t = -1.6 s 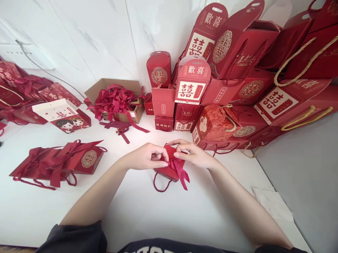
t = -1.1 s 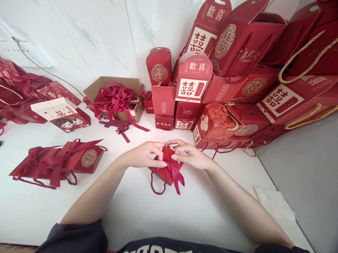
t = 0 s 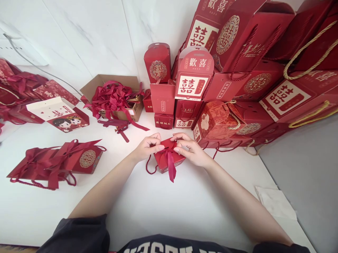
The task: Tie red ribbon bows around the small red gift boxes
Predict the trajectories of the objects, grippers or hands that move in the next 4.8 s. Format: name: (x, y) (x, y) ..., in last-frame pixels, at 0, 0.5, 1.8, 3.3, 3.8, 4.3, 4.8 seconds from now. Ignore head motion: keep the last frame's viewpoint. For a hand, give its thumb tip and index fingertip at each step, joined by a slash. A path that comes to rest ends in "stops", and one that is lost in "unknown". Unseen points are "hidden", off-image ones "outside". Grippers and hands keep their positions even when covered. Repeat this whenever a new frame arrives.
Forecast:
left hand: (164, 147)/(154, 152) (164, 152)/(154, 151) (158, 157)/(160, 157) (166, 147)/(152, 151) (166, 146)/(153, 151) (165, 144)/(152, 150) (173, 150)/(155, 153)
right hand: (176, 149)/(180, 155) (174, 150)/(180, 156) (174, 148)/(176, 155) (174, 157)/(172, 158) (183, 149)/(180, 149) (193, 150)/(191, 151) (192, 152)/(192, 156)

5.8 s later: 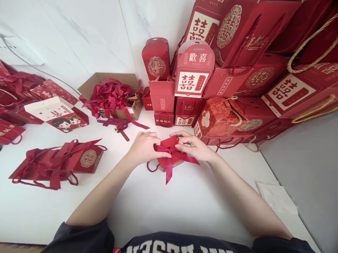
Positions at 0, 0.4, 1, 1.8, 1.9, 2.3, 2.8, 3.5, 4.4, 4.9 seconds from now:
left hand: (171, 157)/(154, 151) (166, 143)/(155, 151) (166, 145)/(153, 151) (174, 151)/(157, 152) (174, 154)/(157, 152) (172, 147)/(157, 151) (173, 155)/(155, 151) (167, 142)/(153, 152) (171, 158)/(155, 153) (170, 159)/(153, 153)
right hand: (176, 146)/(183, 153) (179, 143)/(180, 145) (177, 149)/(181, 156) (199, 149)/(195, 150) (193, 141)/(187, 141) (177, 149)/(180, 153) (176, 145)/(181, 152) (184, 147)/(194, 154) (177, 151)/(178, 148) (177, 148)/(182, 152)

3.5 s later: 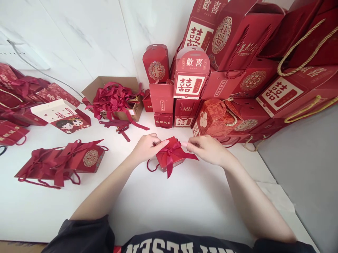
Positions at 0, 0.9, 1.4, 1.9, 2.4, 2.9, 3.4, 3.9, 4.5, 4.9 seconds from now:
left hand: (167, 141)/(154, 151) (171, 157)/(156, 152) (170, 158)/(153, 152) (169, 157)/(152, 151) (169, 146)/(154, 152) (155, 151)/(155, 151) (165, 146)/(151, 152) (164, 146)/(158, 147) (162, 152)/(160, 157) (160, 154)/(148, 160)
right hand: (183, 146)/(193, 153) (176, 150)/(177, 148) (176, 147)/(181, 151) (177, 146)/(183, 151) (177, 145)/(183, 151) (179, 148)/(178, 152) (179, 153)/(190, 163) (198, 162)/(195, 165) (174, 150)/(178, 153) (174, 147)/(178, 153)

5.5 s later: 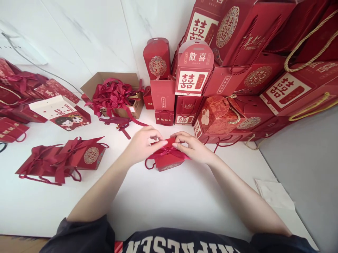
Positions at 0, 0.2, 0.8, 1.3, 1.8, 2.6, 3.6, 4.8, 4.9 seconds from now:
left hand: (164, 142)/(161, 144) (171, 150)/(168, 149) (171, 151)/(167, 149) (169, 154)/(166, 151) (161, 155)/(155, 154) (162, 151)/(155, 149) (163, 146)/(149, 149) (164, 153)/(160, 158) (164, 153)/(159, 158)
right hand: (174, 145)/(179, 150) (174, 144)/(180, 150) (174, 143)/(180, 150) (175, 142)/(180, 150) (176, 148)/(179, 154) (178, 142)/(183, 148) (182, 150)/(191, 157) (174, 145)/(180, 152) (175, 144)/(181, 152)

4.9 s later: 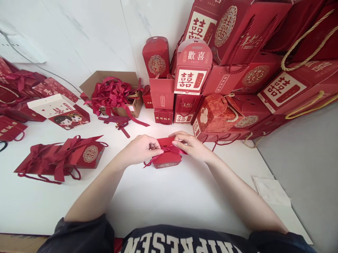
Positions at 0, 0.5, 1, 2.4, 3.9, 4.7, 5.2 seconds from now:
small red gift box with ribbon bow: (166, 153) (167, 154) (166, 154) (168, 158) (166, 159) (142, 149) outside
left hand: (163, 151)/(158, 156) (160, 155)/(156, 159) (159, 158)/(150, 164) (165, 152)/(162, 153) (170, 159)/(162, 152) (145, 152)/(136, 119) (17, 156)/outside
right hand: (174, 142)/(180, 150) (173, 143)/(178, 149) (173, 144)/(179, 149) (173, 174)/(179, 181) (175, 182)/(177, 191) (203, 167)/(194, 160) (198, 166)/(191, 159)

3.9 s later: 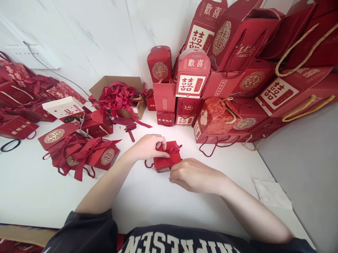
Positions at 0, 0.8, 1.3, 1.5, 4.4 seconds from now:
small red gift box with ribbon bow: (167, 157) (147, 141) outside outside outside
red gift box with gold emblem and bow: (104, 154) (104, 154) (104, 154) (104, 154) (163, 166)
red gift box with gold emblem and bow: (70, 155) (70, 155) (70, 155) (70, 155) outside
left hand: (171, 158)/(163, 151) (147, 149)/(140, 119) (33, 151)/outside (60, 136)/(29, 139) (39, 150)/outside
right hand: (175, 180)/(177, 188) (202, 166)/(194, 159) (197, 165)/(191, 158) (196, 165)/(190, 158) (163, 176)/(164, 146)

